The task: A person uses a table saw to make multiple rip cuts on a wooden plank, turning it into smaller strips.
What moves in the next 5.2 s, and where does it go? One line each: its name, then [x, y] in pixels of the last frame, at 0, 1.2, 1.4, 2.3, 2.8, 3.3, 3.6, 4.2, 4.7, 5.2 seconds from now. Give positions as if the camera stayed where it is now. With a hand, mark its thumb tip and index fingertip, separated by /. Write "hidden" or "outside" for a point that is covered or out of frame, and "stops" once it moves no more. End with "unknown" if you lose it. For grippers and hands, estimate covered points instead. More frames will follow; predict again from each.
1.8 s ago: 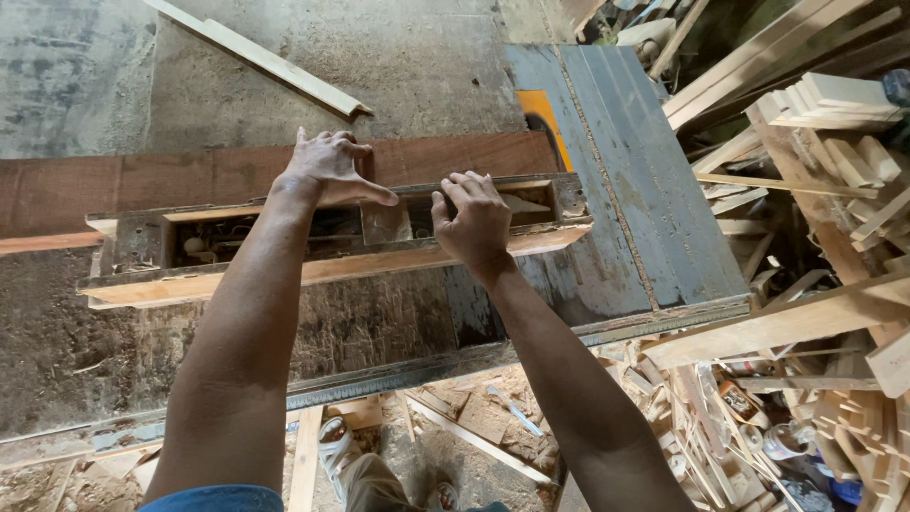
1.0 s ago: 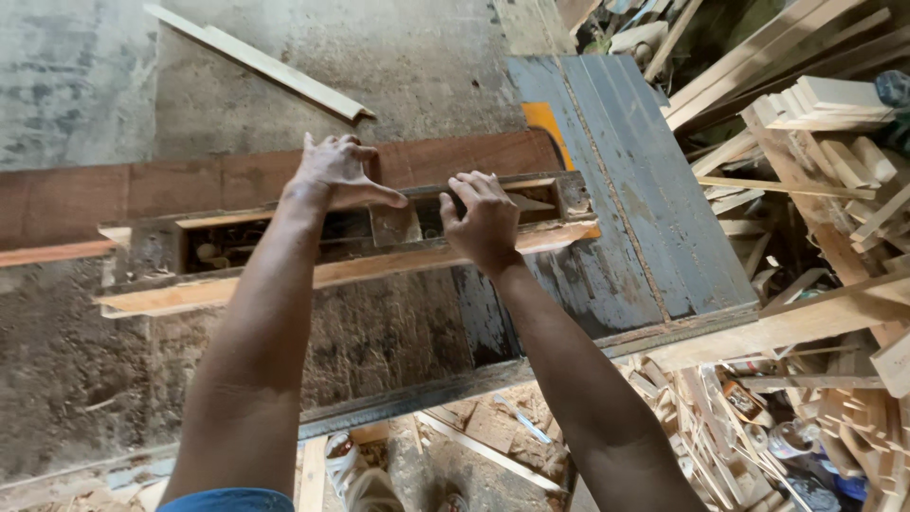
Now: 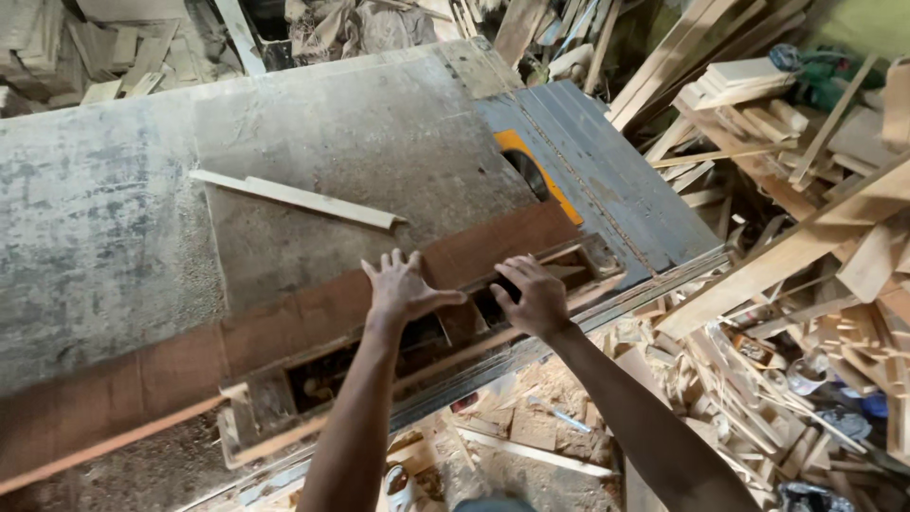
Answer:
reddish wooden plank with saw marks: [270, 334] [293, 310] [311, 321] [293, 365] [312, 360] [330, 334] [254, 388] outside outside outside
wooden saw sled with box fence: [427, 338] [461, 346] [463, 349] [426, 366] [426, 366] [426, 366] [426, 366] hidden hidden hidden
left hand: [468, 306]/[421, 271] [487, 329]/[437, 280] [476, 323]/[434, 274] [203, 327]/[180, 368] [172, 377]/[139, 403] [106, 400]/[87, 436] outside outside outside outside
right hand: [495, 294]/[500, 275] [507, 300]/[517, 284] [500, 287]/[520, 296] [335, 331]/[355, 303] [328, 343]/[376, 312] [342, 346]/[380, 310] [337, 378]/[370, 318] outside outside outside

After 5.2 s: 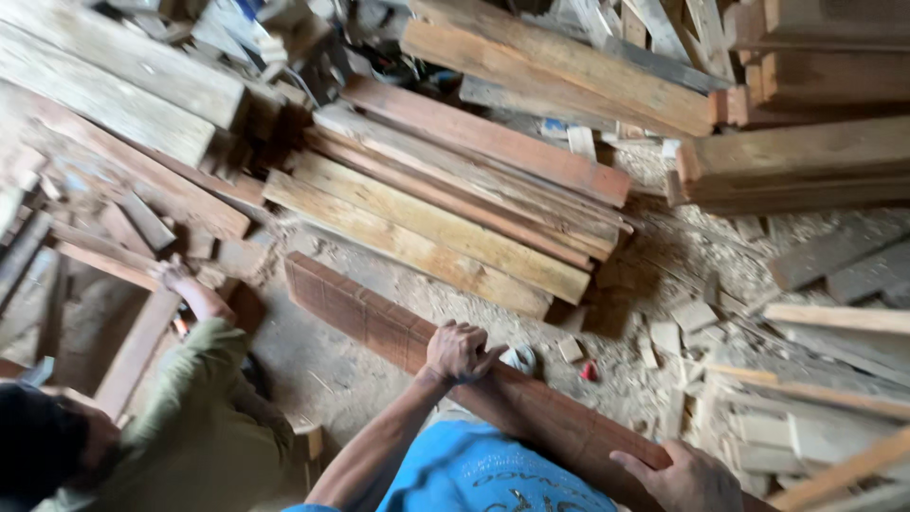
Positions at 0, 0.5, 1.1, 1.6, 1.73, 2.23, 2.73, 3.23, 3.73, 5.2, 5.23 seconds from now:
reddish wooden plank with saw marks: [526, 410] [522, 352] [483, 163] stops
dark brown wooden plank: outside outside outside outside outside outside outside outside outside [879, 46] [888, 46]
left hand: [509, 351]/[479, 356] [473, 245]/[449, 250] [445, 155]/[435, 155] [367, 358]/[372, 344] [381, 328]/[380, 326] [538, 315]/[512, 322] [470, 334]/[452, 347] [626, 302]/[615, 305] [699, 221]/[688, 212] [756, 72]/[776, 8] [761, 77]/[782, 12]
right hand: [615, 462]/[665, 471] [563, 334]/[600, 343] [523, 203]/[535, 210] [561, 506]/[557, 495] [572, 455]/[571, 478] [593, 417]/[594, 434] [614, 493]/outside [659, 301]/[656, 311] [735, 187]/[722, 196] [806, 130]/[810, 145] [811, 130]/[812, 147]

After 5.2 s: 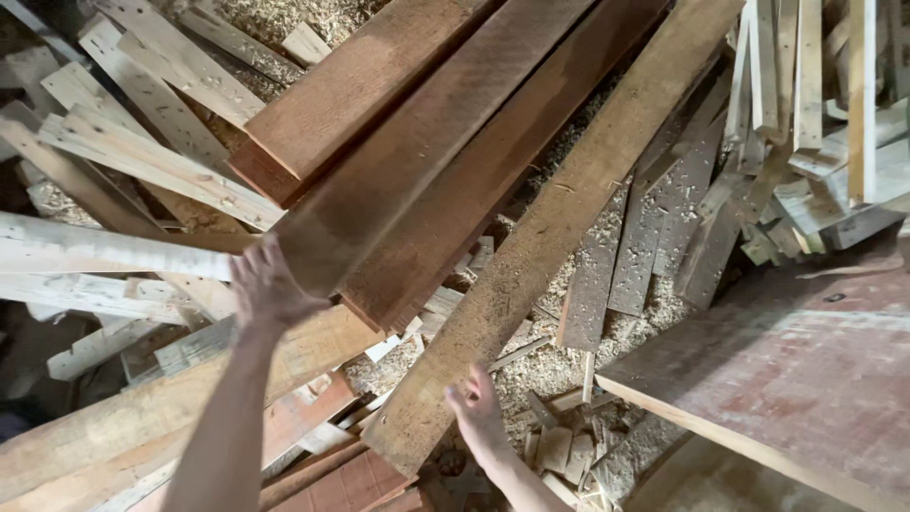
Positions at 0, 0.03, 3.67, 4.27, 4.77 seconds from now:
dark brown wooden plank: [434, 128] [442, 126] outside outside outside
left hand: [336, 314]/[272, 240] [348, 319]/[282, 246] outside outside outside
right hand: [448, 389]/[472, 363] [452, 387]/[476, 363] outside outside outside

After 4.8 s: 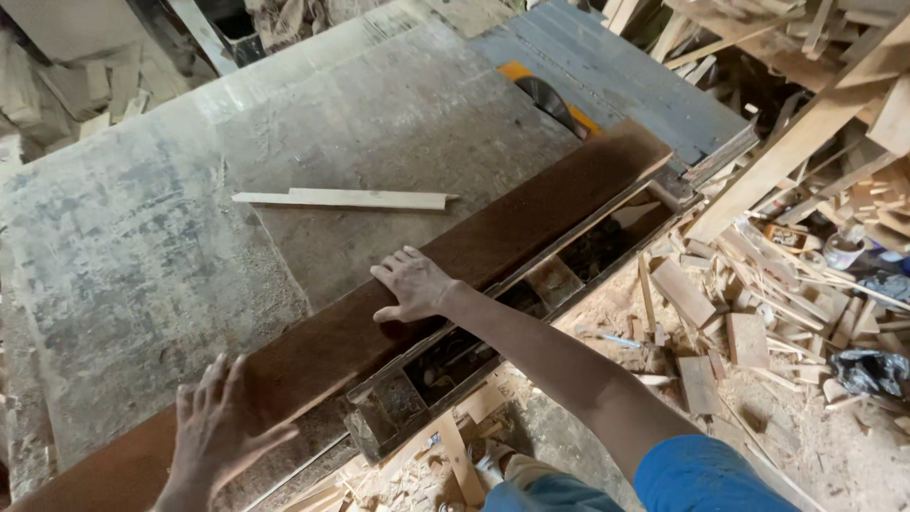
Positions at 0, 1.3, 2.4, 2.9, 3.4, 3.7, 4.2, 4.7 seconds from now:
dark brown wooden plank: [348, 338] [323, 358] [441, 287] [455, 281] [426, 309] [401, 331] [385, 311] [381, 282]
wooden saw sled with box fence: [526, 306] [526, 306] [526, 306] [526, 306] [526, 306] [526, 306] [509, 303] [495, 283]
left hand: [297, 440]/[241, 364] [302, 427]/[262, 344] unknown
right hand: [376, 328]/[374, 278] [398, 305]/[397, 270] [464, 277]/[470, 238] [455, 300]/[454, 261] [458, 288]/[461, 261] [494, 260]/[487, 240] [541, 289]/[538, 250] [525, 260]/[525, 229]

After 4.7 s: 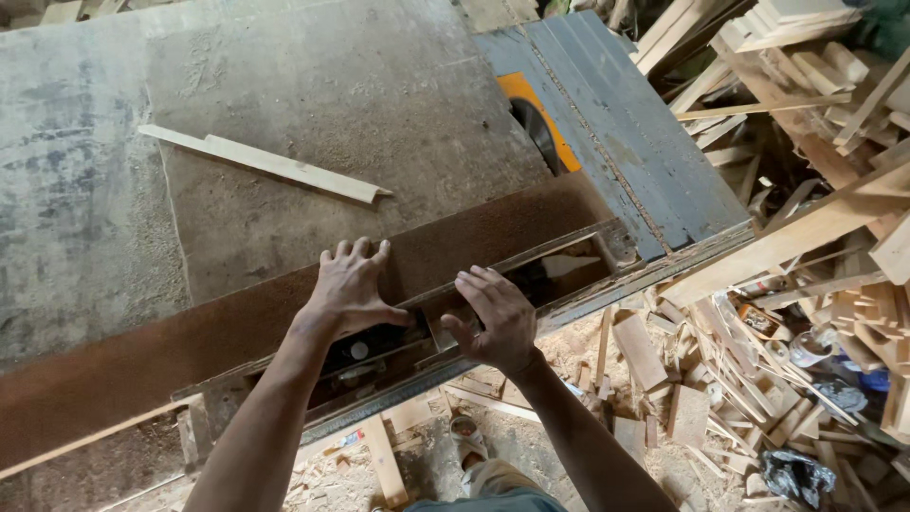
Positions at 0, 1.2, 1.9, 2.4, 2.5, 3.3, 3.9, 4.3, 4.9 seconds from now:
dark brown wooden plank: [263, 316] [248, 272] [233, 258] [234, 244] [234, 240] [245, 231] [231, 214] [203, 263] [229, 327]
wooden saw sled with box fence: [419, 330] [404, 285] [399, 271] [400, 264] [399, 262] [394, 251] [381, 234] [395, 263] [467, 279]
left hand: [417, 333]/[386, 255] [403, 283]/[375, 214] [396, 267]/[370, 201] [393, 259]/[367, 195] [393, 257]/[369, 193] [390, 246]/[364, 185] [378, 224]/[358, 162] [389, 258]/[371, 196] [396, 307]/[359, 226]
right hand: [441, 329]/[455, 290] [424, 271]/[437, 245] [416, 254]/[427, 232] [416, 247]/[427, 227] [415, 243]/[426, 224] [416, 230]/[426, 213] [403, 218]/[414, 183] [406, 246]/[418, 222] [359, 236]/[363, 231]

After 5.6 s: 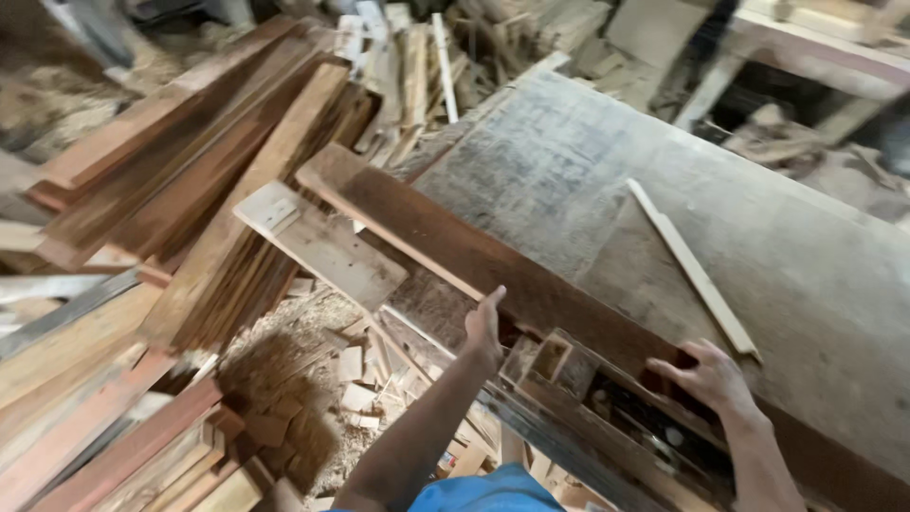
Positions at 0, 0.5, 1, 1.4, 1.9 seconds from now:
dark brown wooden plank: [576, 316] [579, 311] [661, 256] [631, 324] [782, 237]
wooden saw sled with box fence: [718, 462] [718, 462] [718, 462] [718, 462] [663, 454]
left hand: [504, 294]/[480, 323] [501, 269]/[505, 290] [533, 167]/[541, 165] [592, 207]/[602, 140] [645, 323]/[615, 284]
right hand: [650, 372]/[674, 366] [652, 347]/[677, 329] [784, 349]/[845, 344] [686, 436]/[669, 429] [645, 445]/[679, 453]

